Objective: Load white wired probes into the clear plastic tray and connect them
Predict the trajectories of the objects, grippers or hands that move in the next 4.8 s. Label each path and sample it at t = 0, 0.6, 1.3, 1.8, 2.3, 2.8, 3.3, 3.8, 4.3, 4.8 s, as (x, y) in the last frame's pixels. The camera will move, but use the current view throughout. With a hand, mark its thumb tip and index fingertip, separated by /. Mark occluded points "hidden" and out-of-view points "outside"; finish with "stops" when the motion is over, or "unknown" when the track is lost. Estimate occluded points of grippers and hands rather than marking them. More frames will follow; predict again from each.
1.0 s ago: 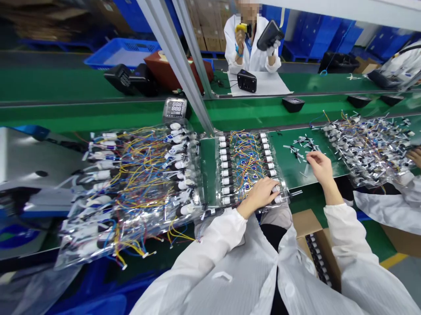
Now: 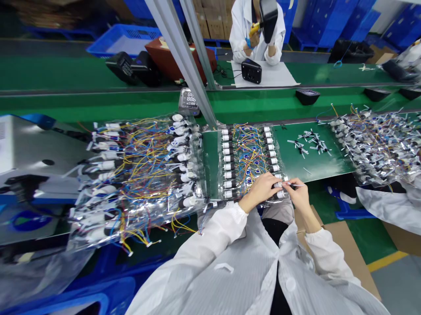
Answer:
black connector with white tubes: hidden hidden hidden (304, 155) (310, 162) (293, 171) (289, 177) stops
left hand: (283, 189)/(282, 182) (283, 189)/(283, 184) (283, 189)/(283, 180) (283, 183)/(283, 181) (279, 180)/(280, 175) stops
right hand: (284, 184)/(286, 185) (283, 184)/(286, 187) (282, 185)/(286, 186) (303, 160)/(303, 162) (311, 155)/(310, 156) (287, 169)/(291, 170) (283, 175)/(285, 177) stops

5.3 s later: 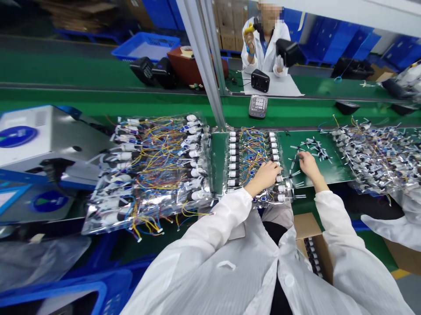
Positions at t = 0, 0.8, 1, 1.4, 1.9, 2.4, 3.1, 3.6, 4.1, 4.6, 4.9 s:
black connector with white tubes: (298, 151) (290, 166) (289, 169) (289, 171) (288, 170) (287, 170) (284, 174) (284, 177) stops
black connector with white tubes: hidden hidden hidden hidden hidden hidden (299, 147) (301, 148) (288, 158) (282, 166) (282, 167)
right hand: (299, 159)/(296, 157) (285, 166)/(287, 165) (284, 168)/(286, 168) (283, 169)/(286, 170) (281, 170)/(285, 171) (282, 169)/(284, 170) (278, 174)/(280, 176) (301, 148)/(302, 151) (284, 158)/(287, 157) (278, 167)/(281, 169) (279, 167)/(281, 169)

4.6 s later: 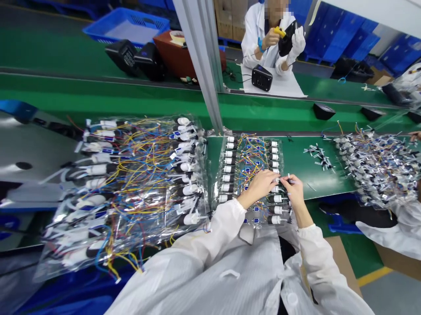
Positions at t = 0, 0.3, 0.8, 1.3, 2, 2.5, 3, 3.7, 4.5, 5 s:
black connector with white tubes: hidden hidden hidden hidden hidden (308, 151) (297, 166) (285, 169) stops
left hand: (278, 183)/(281, 177) (278, 183)/(281, 177) (278, 183)/(280, 178) (278, 183)/(280, 176) (282, 184)/(282, 175) (279, 174)/(280, 172) stops
right hand: (281, 179)/(284, 180) (281, 178)/(284, 180) (280, 179)/(282, 180) (282, 179)/(283, 180) (286, 179)/(286, 173) (309, 157)/(308, 157) (300, 172)/(300, 171) (280, 169)/(282, 170) stops

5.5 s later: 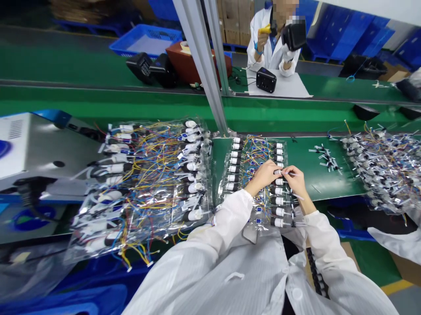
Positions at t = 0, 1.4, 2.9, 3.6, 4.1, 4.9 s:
black connector with white tubes: hidden (326, 164) (289, 164) stops
left hand: (282, 174)/(283, 170) (282, 168)/(283, 167) (282, 168)/(282, 162) (282, 167)/(282, 163) (282, 168)/(283, 163) (277, 161)/(285, 157)
right hand: (283, 171)/(286, 173) (325, 170)/(327, 168) (283, 164)/(286, 165) (283, 164)/(286, 166) (284, 164)/(286, 165) (306, 167)/(304, 166)

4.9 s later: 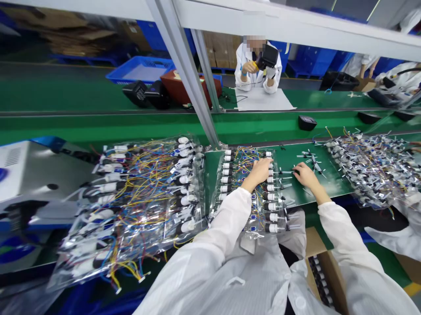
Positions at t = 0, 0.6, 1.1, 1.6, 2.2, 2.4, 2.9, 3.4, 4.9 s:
black connector with white tubes: (294, 171) (292, 149) (280, 159) (278, 161) (277, 163) stops
right hand: (295, 171)/(293, 170) (289, 149)/(291, 147) (275, 157)/(278, 157) (273, 161)/(276, 161) (273, 162)/(276, 163) (272, 162)/(276, 164) (273, 162)/(276, 163) (271, 164)/(273, 163) (308, 159)/(305, 158)

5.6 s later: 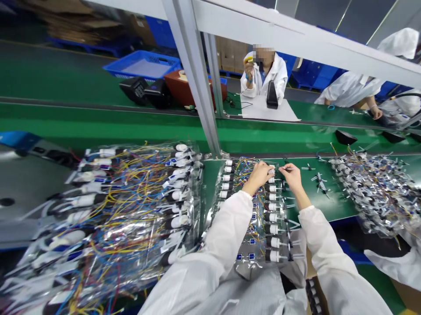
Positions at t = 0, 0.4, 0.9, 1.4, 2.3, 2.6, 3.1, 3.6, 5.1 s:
black connector with white tubes: (309, 168) (309, 168) (309, 168) (309, 168) (309, 166) (294, 153) (283, 159) (279, 164) (277, 163)
right hand: (279, 168)/(283, 169) (277, 170)/(280, 171) (275, 170)/(278, 173) (276, 171)/(278, 172) (309, 168)/(311, 168) (288, 157)/(289, 157) (277, 160)/(279, 161) (275, 163)/(277, 164) (273, 163)/(275, 164)

